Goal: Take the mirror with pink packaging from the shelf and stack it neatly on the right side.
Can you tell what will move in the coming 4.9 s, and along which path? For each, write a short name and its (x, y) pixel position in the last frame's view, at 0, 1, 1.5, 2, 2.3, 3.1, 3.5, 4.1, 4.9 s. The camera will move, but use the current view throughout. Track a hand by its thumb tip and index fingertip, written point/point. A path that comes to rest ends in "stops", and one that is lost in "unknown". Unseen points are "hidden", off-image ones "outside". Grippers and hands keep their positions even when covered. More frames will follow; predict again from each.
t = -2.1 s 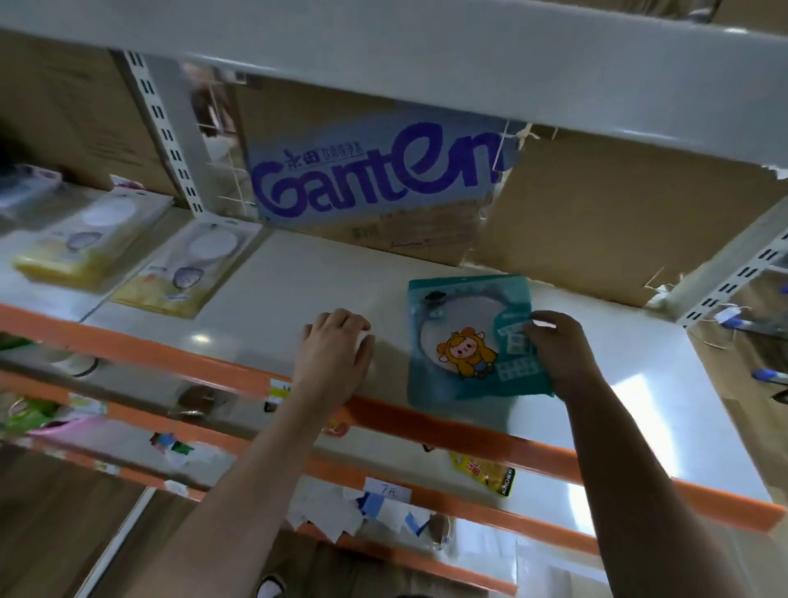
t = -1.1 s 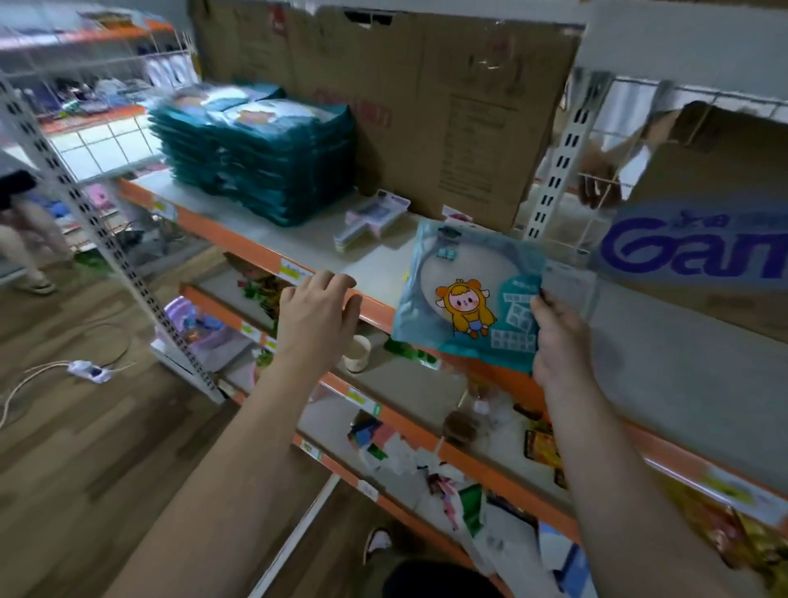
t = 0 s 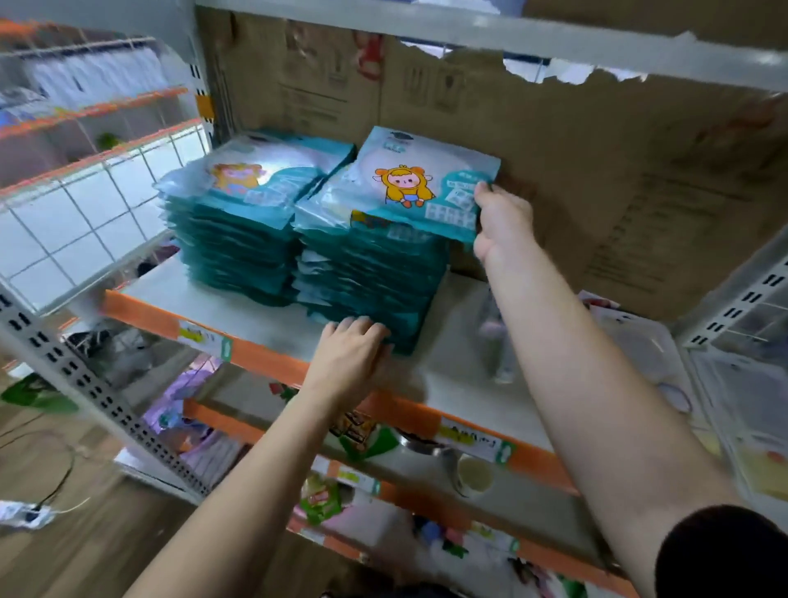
teal cartoon packet: (416, 183) (398, 192) (389, 180) stops
single yellow-packaged mirror: (751, 425) (751, 425) (751, 425) (751, 425) (763, 427) (755, 427) (766, 429) (784, 435) (784, 435)
left hand: (388, 345)/(380, 337) (370, 351)/(371, 338) (501, 387)/(504, 373) (748, 434)/(733, 408) outside/(778, 417) outside/(768, 396) (726, 386)/(708, 344) (653, 383)/(638, 369) (509, 308)/(488, 287)
right hand: (471, 187)/(471, 186) (429, 196)/(433, 209) (601, 314)/(589, 318) outside outside outside outside (699, 404)/(689, 387) (578, 355)/(577, 333)

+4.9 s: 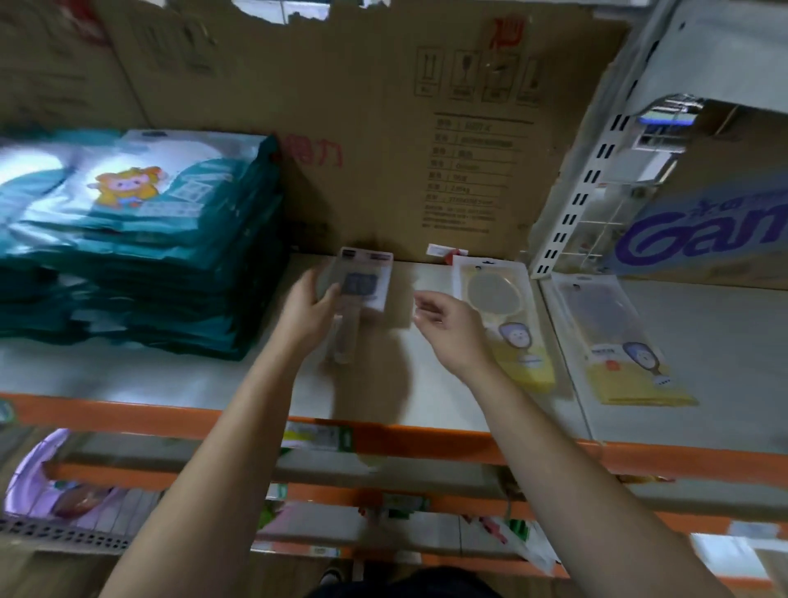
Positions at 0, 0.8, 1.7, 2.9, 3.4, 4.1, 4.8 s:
hand mirror in pink packaging: (357, 296) (384, 295) (388, 297) (378, 294) (385, 298) stops
left hand: (337, 283)/(318, 263) (369, 292)/(372, 275) (377, 291)/(360, 274) (365, 291)/(364, 278) (374, 299)/(377, 287) (137, 186)/(113, 146) (41, 310)/(54, 319)
right hand: (415, 314)/(415, 291) (406, 304)/(405, 284) (404, 306)/(408, 285) (409, 288)/(403, 282) (411, 292)/(407, 283) (278, 262)/(282, 245) (234, 298)/(210, 300)

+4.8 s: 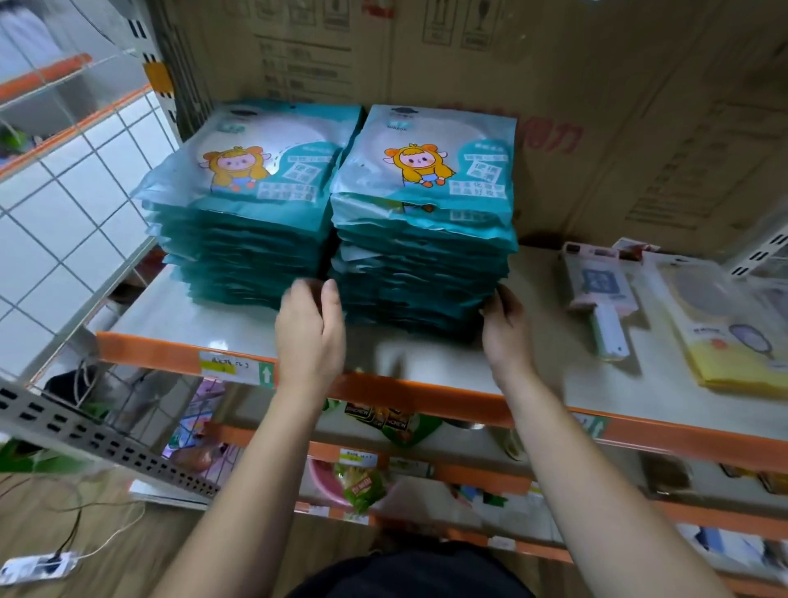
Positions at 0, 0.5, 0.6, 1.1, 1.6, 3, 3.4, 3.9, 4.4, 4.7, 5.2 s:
teal cartoon packet: (427, 160) (432, 159) (438, 161) (502, 172) (507, 170) stops
stack of teal cartoon packets: (422, 247) (424, 245) (431, 245) (494, 257) stops
stack of teal cartoon packets: (250, 207) (250, 207) (250, 207) (250, 207) (250, 207) (250, 207) (250, 207) (250, 207) (273, 210) (306, 213) (321, 217)
left hand: (327, 282)/(322, 291) (348, 275)/(348, 266) (356, 275)/(357, 264) (412, 287)/(417, 291) (441, 150)/(445, 154) (448, 279)/(423, 237) (378, 210)/(356, 174) (151, 172)/(162, 177) (152, 196)/(206, 211) (211, 230)/(238, 226) (198, 164)/(245, 176)
right hand: (485, 282)/(467, 283) (487, 278)/(464, 272) (493, 279)/(470, 274) (555, 288)/(537, 284) (585, 188)/(568, 176) (540, 309)/(558, 259) (565, 203)/(568, 159) (322, 217)/(338, 191) (318, 229)/(330, 229) (352, 231)/(360, 231) (382, 209)/(382, 193)

